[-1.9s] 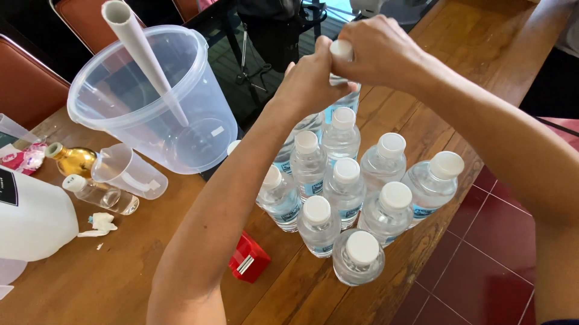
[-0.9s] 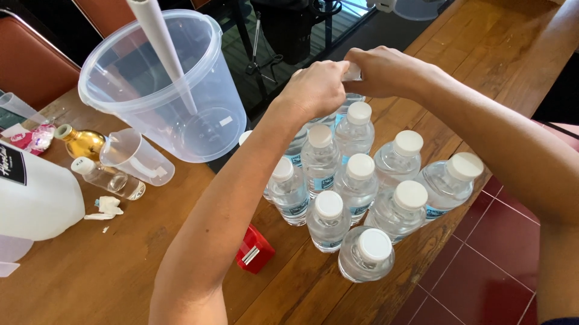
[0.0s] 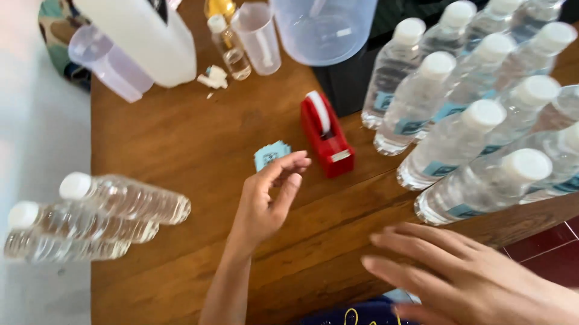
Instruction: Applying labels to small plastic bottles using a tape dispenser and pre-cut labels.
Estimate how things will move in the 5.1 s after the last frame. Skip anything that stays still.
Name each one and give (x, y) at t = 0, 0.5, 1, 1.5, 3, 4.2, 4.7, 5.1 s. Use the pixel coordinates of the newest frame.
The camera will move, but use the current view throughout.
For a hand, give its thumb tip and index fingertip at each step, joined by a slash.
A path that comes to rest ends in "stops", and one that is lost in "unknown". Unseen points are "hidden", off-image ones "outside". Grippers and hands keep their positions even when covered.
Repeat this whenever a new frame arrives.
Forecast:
light blue printed paper label: (271, 158) (271, 160) (271, 155) (268, 157) (288, 218) (290, 222) stops
strip of clear tape: hidden hidden hidden hidden hidden (341, 161) (349, 172) (351, 178)
left hand: (300, 177)/(308, 157) (267, 171)/(260, 158) (270, 170)/(262, 158) (265, 169)/(256, 154) (287, 211)/(285, 203) (333, 164)/(326, 145) (332, 173)/(335, 170) (345, 164)/(348, 166)
right hand: (392, 305)/(367, 255) (281, 155)/(293, 146) (274, 154)/(287, 148) (278, 144)/(279, 145) (306, 173)/(312, 157) (343, 170)/(341, 169) (357, 189)/(351, 189) (353, 194)/(350, 192)

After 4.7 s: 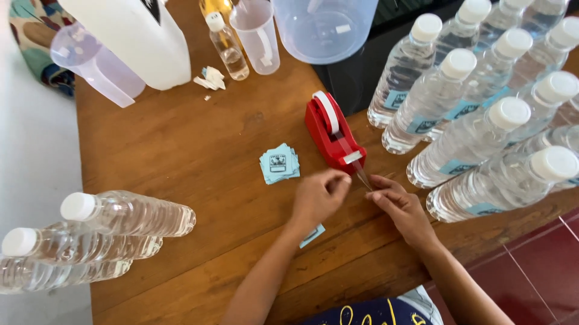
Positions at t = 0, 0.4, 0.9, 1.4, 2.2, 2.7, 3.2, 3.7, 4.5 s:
strip of clear tape: (364, 178) (365, 184) (364, 188) (352, 201) (311, 230) (307, 246) (307, 241) (306, 234) (306, 231)
left hand: (346, 180)/(348, 177) (358, 170)/(361, 172) (361, 173)/(360, 180) (346, 185)/(346, 178) (282, 221)/(281, 204) (280, 242)/(273, 231) (285, 243)/(283, 236) (289, 242)/(288, 238) (295, 242)/(294, 238)
right hand: (373, 195)/(366, 195) (368, 200)/(365, 198) (368, 204)/(366, 201) (359, 211)/(356, 208) (335, 237)/(329, 213) (331, 249)/(319, 232) (332, 239)/(322, 223) (324, 229)/(318, 215) (319, 227)/(318, 209)

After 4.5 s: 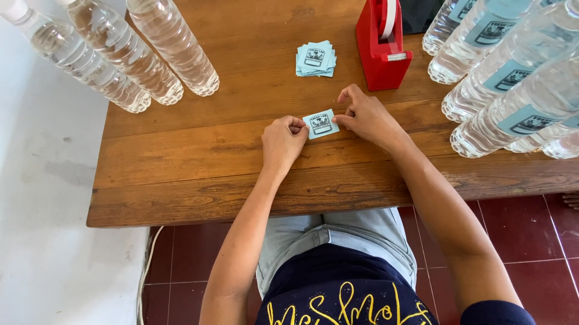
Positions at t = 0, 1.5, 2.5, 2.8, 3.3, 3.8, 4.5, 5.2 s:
clear bottle with white cap: (175, 42) (175, 42) (173, 38) (228, 50) (321, 65) (327, 64) stops
light blue printed paper label: (320, 124) (195, 61) outside outside outside outside (324, 92) (324, 86)
strip of clear tape: (320, 123) (195, 61) outside outside outside outside (324, 92) (324, 85)
left hand: (306, 130)/(306, 128) (178, 79)/(173, 78) (161, 24)/outside (219, 28)/outside (329, 52)/outside (324, 48)/outside (304, 97)/(301, 94) (305, 83)/(303, 80)
right hand: (335, 121)/(340, 103) (222, 39)/(218, 28) outside (198, 10)/outside (312, 24)/outside (321, 27)/outside (356, 94)/(369, 37) (339, 83)/(346, 47)

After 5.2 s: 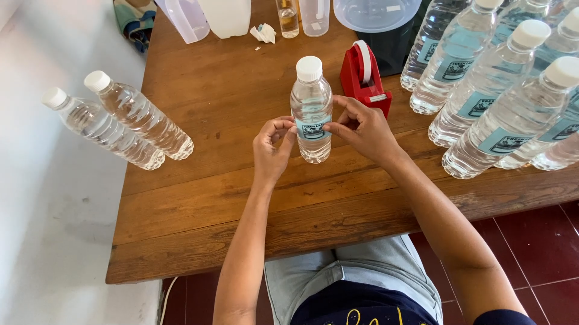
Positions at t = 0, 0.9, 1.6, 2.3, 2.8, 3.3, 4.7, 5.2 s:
light blue printed paper label: (313, 129) (312, 129) (327, 132) hidden hidden hidden (308, 128) (313, 132)
strip of clear tape: (313, 128) (312, 128) (334, 132) hidden hidden hidden hidden (317, 129)
left hand: (296, 128)/(295, 126) (288, 122)/(285, 108) (328, 142)/(331, 122) (319, 137)/(324, 143) (324, 137)/(326, 145) (322, 136)/(325, 145) (337, 140)/(340, 114) (311, 140)/(285, 102)
right hand: (325, 126)/(327, 96) (324, 126)/(326, 96) (344, 137)/(350, 134) (352, 137)/(359, 129) (345, 146)/(343, 132) (340, 143)/(340, 132) (337, 133)/(336, 134) (337, 132)/(337, 133)

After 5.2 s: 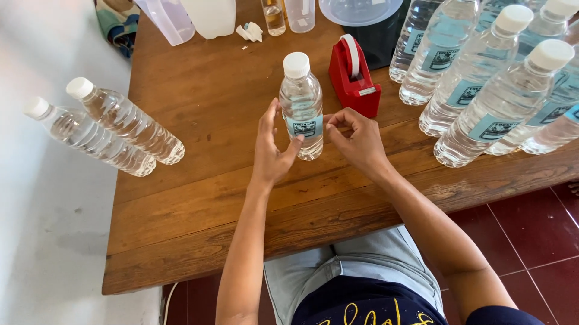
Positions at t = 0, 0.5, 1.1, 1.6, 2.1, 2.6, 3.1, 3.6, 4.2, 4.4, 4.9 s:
clear bottle with white cap: (302, 107) (300, 110) (300, 110) (291, 111) (292, 114) (295, 116) (292, 117) (292, 120) stops
light blue printed paper label: (305, 127) (302, 127) (302, 127) (293, 120) (294, 124) (296, 130) (294, 133) (294, 135) stops
strip of clear tape: (308, 125) (305, 126) (304, 125) (293, 119) (294, 123) (296, 127) (294, 130) (294, 133) stops
left hand: (304, 136)/(275, 99) (317, 129)/(286, 91) (320, 131)/(284, 91) (318, 128)/(276, 94) (276, 111)/(285, 93) (295, 119)/(282, 97) (273, 123)/(287, 104) (291, 124)/(289, 105) (271, 125)/(292, 108) (275, 125)/(293, 107) (283, 126)/(289, 108)
right hand: (329, 126)/(329, 128) (325, 122)/(325, 123) (327, 110)/(323, 104) (312, 89)/(281, 99) (307, 106)/(282, 93) (291, 118)/(286, 116) (312, 110)/(287, 120) (288, 128)/(281, 114) (306, 120)/(285, 123) (293, 130)/(283, 120) (301, 118)/(283, 112)

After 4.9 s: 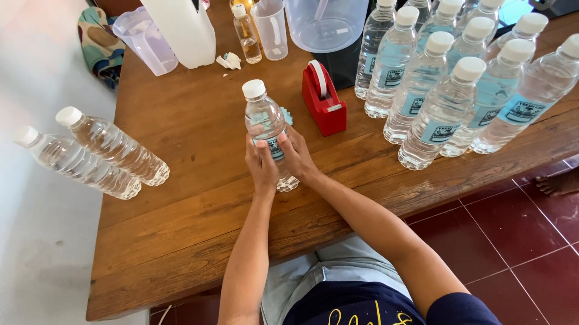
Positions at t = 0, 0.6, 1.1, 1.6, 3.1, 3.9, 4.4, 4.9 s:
clear bottle with white cap: (268, 135) (267, 133) (269, 128) (269, 131) (269, 134) (261, 108) (256, 111) (257, 113)
light blue printed paper label: (271, 148) (270, 144) (272, 138) (271, 141) (272, 146) (264, 120) (261, 122) (263, 126)
strip of clear tape: (271, 147) (270, 144) (272, 137) (271, 140) (271, 145) (264, 120) (261, 122) (263, 125)
left hand: (260, 138)/(266, 123) (253, 138)/(269, 124) (258, 137)/(259, 116) (260, 139)/(258, 120) (263, 137)/(257, 120) (257, 113)/(251, 97) (242, 117)/(251, 102) (252, 125)/(250, 106)
right hand: (276, 130)/(260, 126) (259, 147)/(259, 127) (288, 124)/(266, 121) (269, 138)/(262, 128) (265, 137)/(259, 131) (257, 109)/(253, 103) (257, 115)/(253, 96) (267, 103)/(252, 99)

